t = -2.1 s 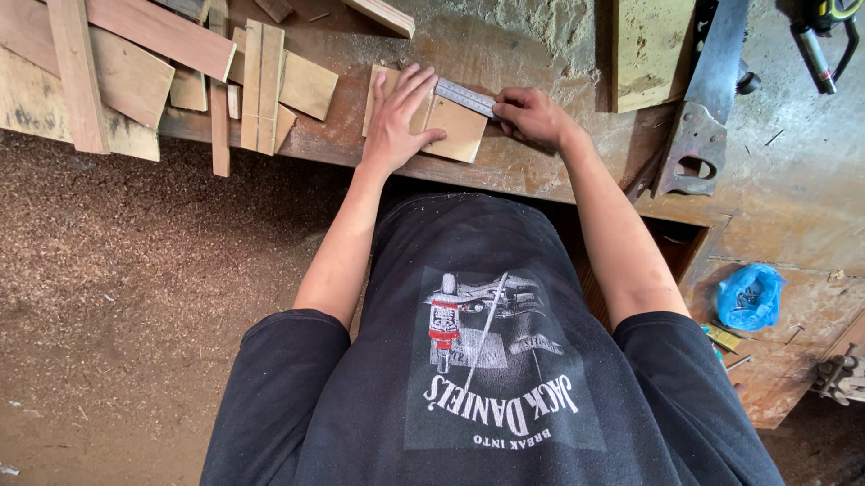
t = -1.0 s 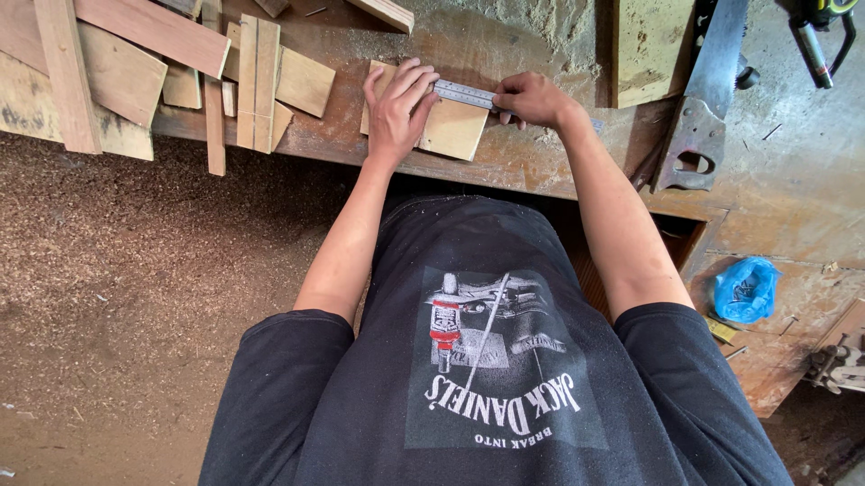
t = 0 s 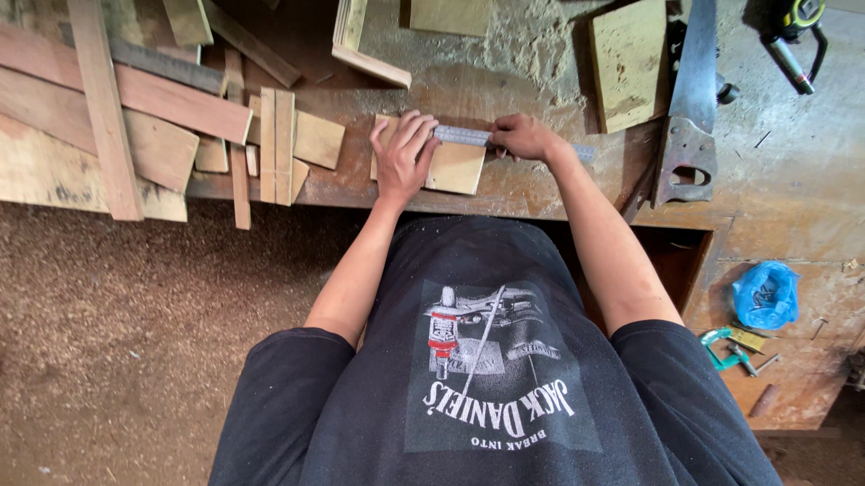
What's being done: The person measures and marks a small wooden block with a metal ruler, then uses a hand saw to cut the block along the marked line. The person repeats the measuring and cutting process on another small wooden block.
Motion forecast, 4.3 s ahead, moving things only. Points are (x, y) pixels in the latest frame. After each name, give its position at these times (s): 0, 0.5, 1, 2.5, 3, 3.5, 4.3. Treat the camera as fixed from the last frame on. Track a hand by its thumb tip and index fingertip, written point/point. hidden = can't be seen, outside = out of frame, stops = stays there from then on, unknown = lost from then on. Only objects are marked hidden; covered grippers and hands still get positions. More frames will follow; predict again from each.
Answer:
metal ruler: (511, 143) (524, 150) (533, 153) (539, 191) (544, 203) (557, 188) (525, 153)
small wooden block with a cut line: (430, 155) (448, 163) (461, 171) (464, 179) (468, 172) (478, 169) (485, 167)
left hand: (437, 140)/(433, 123) (454, 146)/(451, 128) (466, 152)/(463, 133) (461, 221)/(482, 140) (453, 215)/(467, 132) (482, 181)/(466, 116) (462, 175)/(452, 165)
right hand: (492, 137)/(493, 145) (502, 142)/(501, 148) (510, 144)/(505, 143) (524, 181)/(521, 178) (519, 191)/(525, 183) (530, 189)/(536, 169) (555, 149)/(601, 120)

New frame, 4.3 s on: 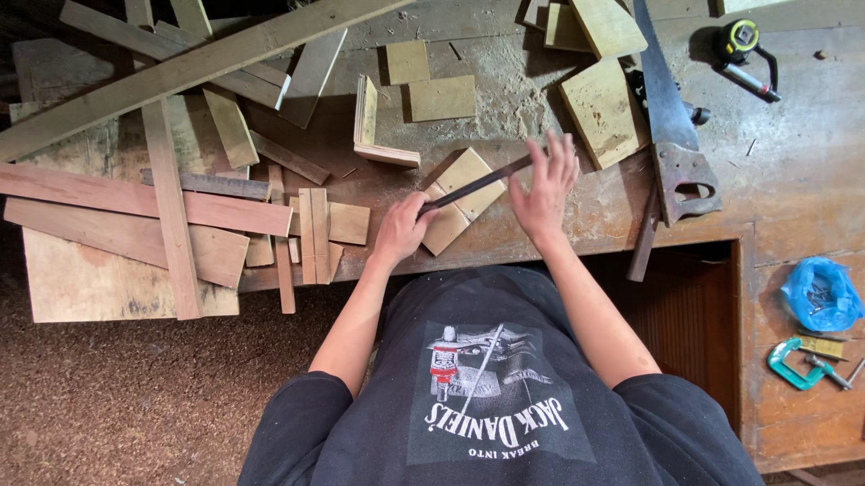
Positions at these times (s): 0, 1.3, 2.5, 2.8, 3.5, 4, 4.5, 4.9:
metal ruler: (484, 181) (422, 169) (414, 177) (391, 163) stops
small wooden block with a cut line: (456, 201) (440, 192) (514, 187) (506, 185) (509, 168) (489, 145) (474, 158) (469, 160)
hand saw: (669, 111) (669, 111) (669, 111) (649, 117) (678, 99) (523, 151) (487, 159) (480, 163)
left hand: (435, 212)/(427, 206) (384, 211)/(381, 216) (449, 211)/(434, 176) (479, 225)/(491, 146) (491, 211)/(475, 144) (479, 195)/(441, 136) (462, 203)/(437, 138) (456, 204)/(439, 137)
right hand: (512, 172)/(533, 137) (457, 236)/(434, 163) (604, 205)/(648, 175) (610, 196)/(650, 169) (650, 182)/(661, 170) (551, 231)/(551, 219) (520, 248)/(520, 243) (501, 254)/(501, 249)

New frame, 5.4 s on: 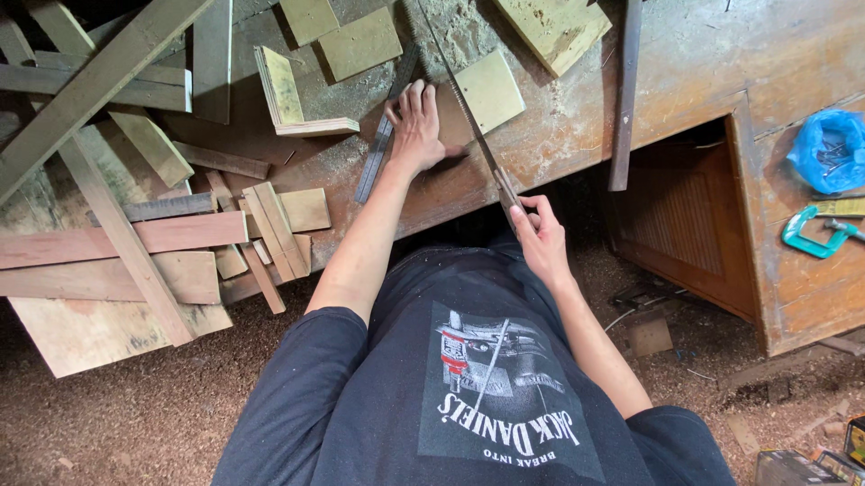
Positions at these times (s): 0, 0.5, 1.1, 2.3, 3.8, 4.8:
small wooden block with a cut line: (468, 105) (467, 105) (466, 98) (463, 87) (470, 139) (470, 139)
hand saw: (470, 119) (472, 122) (481, 137) (479, 129) (662, 15) outside
left hand: (461, 154)/(429, 85) (469, 156)/(429, 83) (430, 88)/(420, 56) (428, 88)/(427, 65) outside outside
right hand: (515, 210)/(517, 206) (516, 209)/(517, 206) (517, 222)/(521, 216) (518, 216)/(521, 210) (631, 114)/(652, 102) (640, 111)/(664, 82)

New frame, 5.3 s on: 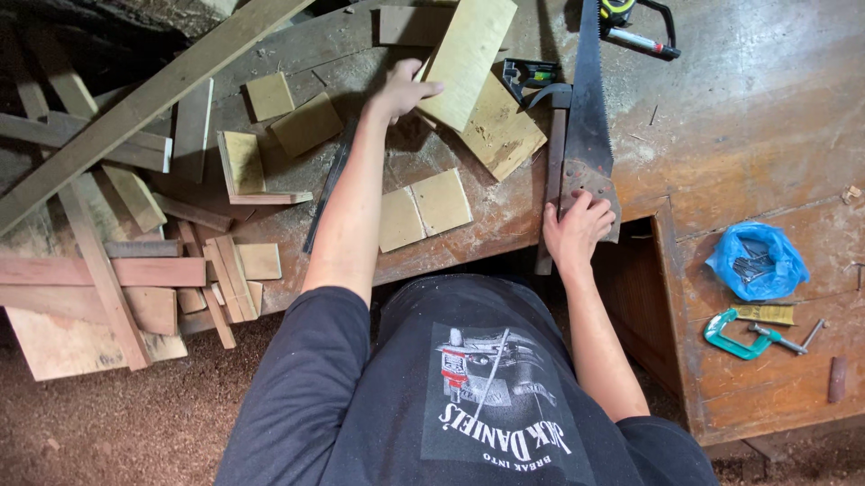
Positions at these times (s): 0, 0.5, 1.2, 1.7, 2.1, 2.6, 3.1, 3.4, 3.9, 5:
small wooden block with a cut line: (419, 211) (436, 196) (469, 169) (437, 151) (425, 155) (418, 149) (422, 153) (432, 161) (435, 152) (431, 147)
hand saw: (588, 119) (566, 118) (566, 118) (566, 118) (566, 118) (554, 129) (559, 137) (554, 157) (403, 180) (397, 191)
rectangular wooden board: (468, 59) (400, 142) (366, 173) (359, 165) (357, 181) stops
left hand: (439, 93)/(430, 79) (382, 182)/(375, 161) (391, 217)/(336, 183) (407, 204)/(337, 175) (405, 205)/(380, 134) (406, 204)/(374, 132) (411, 207)/(379, 138) (415, 212)/(385, 144) (419, 213)/(385, 141) (400, 196)/(379, 135)
right hand: (548, 208)/(576, 190) (444, 232)/(421, 171) (465, 210)/(450, 147) (437, 194)/(415, 129) (482, 172)/(501, 129) (533, 207)/(563, 198) (535, 216)/(558, 209) (533, 218)/(562, 222) (433, 270)/(445, 246) (435, 272)/(444, 247)

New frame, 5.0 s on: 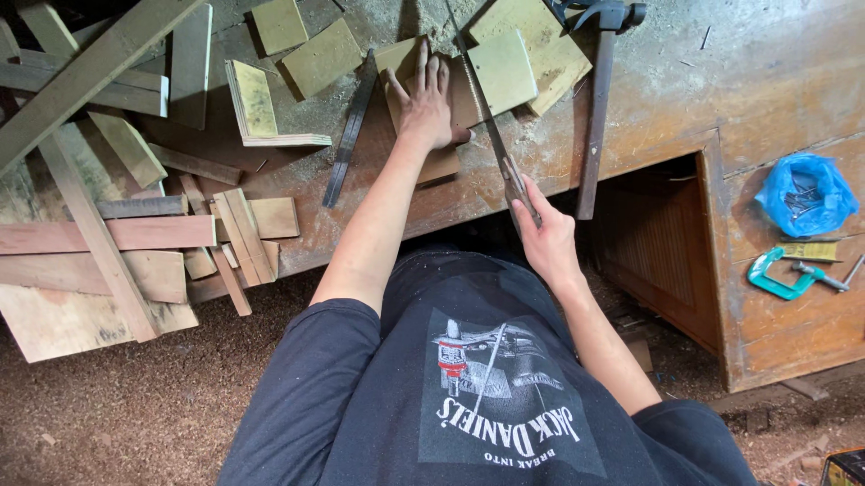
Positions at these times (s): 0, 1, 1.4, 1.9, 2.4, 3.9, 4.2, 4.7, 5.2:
hand saw: (485, 111) (492, 115) (480, 116) (475, 110) (479, 105) (456, 68) (459, 94) (451, 72) (459, 56)
left hand: (459, 132)/(440, 60) (445, 72)/(436, 57) (427, 90)/(434, 54) (435, 83)/(438, 59) (434, 80)/(437, 61) (436, 87)/(439, 80) (437, 82)/(438, 62) (431, 94)/(438, 80) (429, 94)/(437, 90)
right hand: (519, 207)/(528, 179) (525, 222)/(528, 217) (493, 206)/(511, 213) (515, 205)/(518, 225) (533, 201)/(534, 217) (514, 166)/(515, 182) (522, 194)/(522, 212) (510, 171)/(512, 189) (507, 163)/(508, 178)

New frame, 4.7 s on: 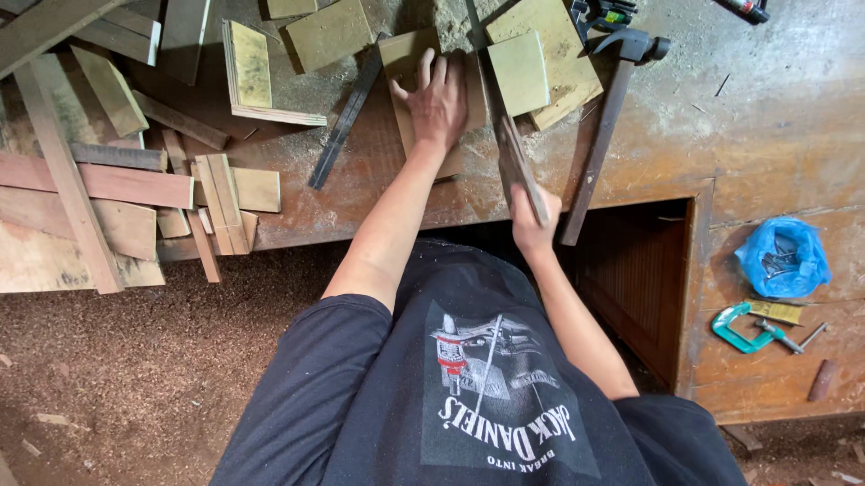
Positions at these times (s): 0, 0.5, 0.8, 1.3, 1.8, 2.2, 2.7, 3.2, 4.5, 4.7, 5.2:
hand saw: (492, 88) (497, 73) (502, 145) (514, 158) (509, 152) (500, 115) (503, 124) (513, 139) (505, 100) (512, 126) (511, 126)
left hand: (441, 93)/(451, 80) (440, 93)/(448, 91) (458, 77)/(453, 56) (462, 79)/(457, 55) (461, 83)/(458, 58) (453, 85)/(454, 62) (451, 84)/(450, 60) (458, 81)/(455, 56) (459, 87)/(462, 67) (462, 83)/(461, 57) (461, 89)/(462, 59)
right hand: (517, 187)/(516, 205) (515, 179)/(513, 193) (527, 247)/(526, 264) (536, 255)/(533, 262) (532, 254)/(528, 265) (528, 222)/(529, 241) (543, 226)/(542, 242) (548, 237)/(546, 249) (541, 200)/(538, 213) (548, 230)/(544, 242) (547, 231)/(547, 250)

